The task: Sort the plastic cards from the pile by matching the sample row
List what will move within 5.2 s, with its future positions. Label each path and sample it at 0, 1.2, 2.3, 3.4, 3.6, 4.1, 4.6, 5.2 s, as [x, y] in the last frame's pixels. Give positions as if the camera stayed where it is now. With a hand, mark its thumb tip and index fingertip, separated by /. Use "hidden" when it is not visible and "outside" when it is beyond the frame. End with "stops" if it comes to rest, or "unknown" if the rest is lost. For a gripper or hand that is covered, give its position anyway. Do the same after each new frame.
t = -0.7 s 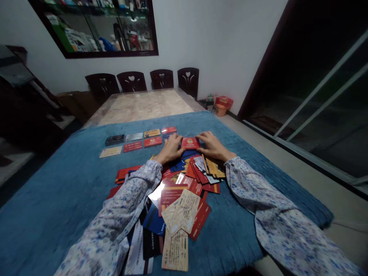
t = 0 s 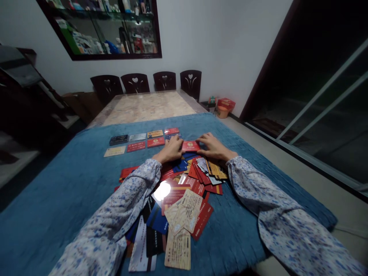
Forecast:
stack of red cards: [190, 146] [155, 141] [150, 141] stops
left hand: [183, 151]/[184, 146] [154, 149]/[155, 145] [150, 149]/[151, 145] [150, 149]/[152, 144] [151, 148]/[153, 141] [158, 143]/[161, 137] [172, 148]/[177, 143] [185, 158]/[190, 153]
right hand: [195, 152]/[193, 143] [168, 148]/[165, 140] [164, 147]/[163, 142] [164, 147]/[162, 142] [163, 147]/[160, 139] [173, 140]/[169, 136] [186, 142]/[183, 140] [197, 150]/[192, 149]

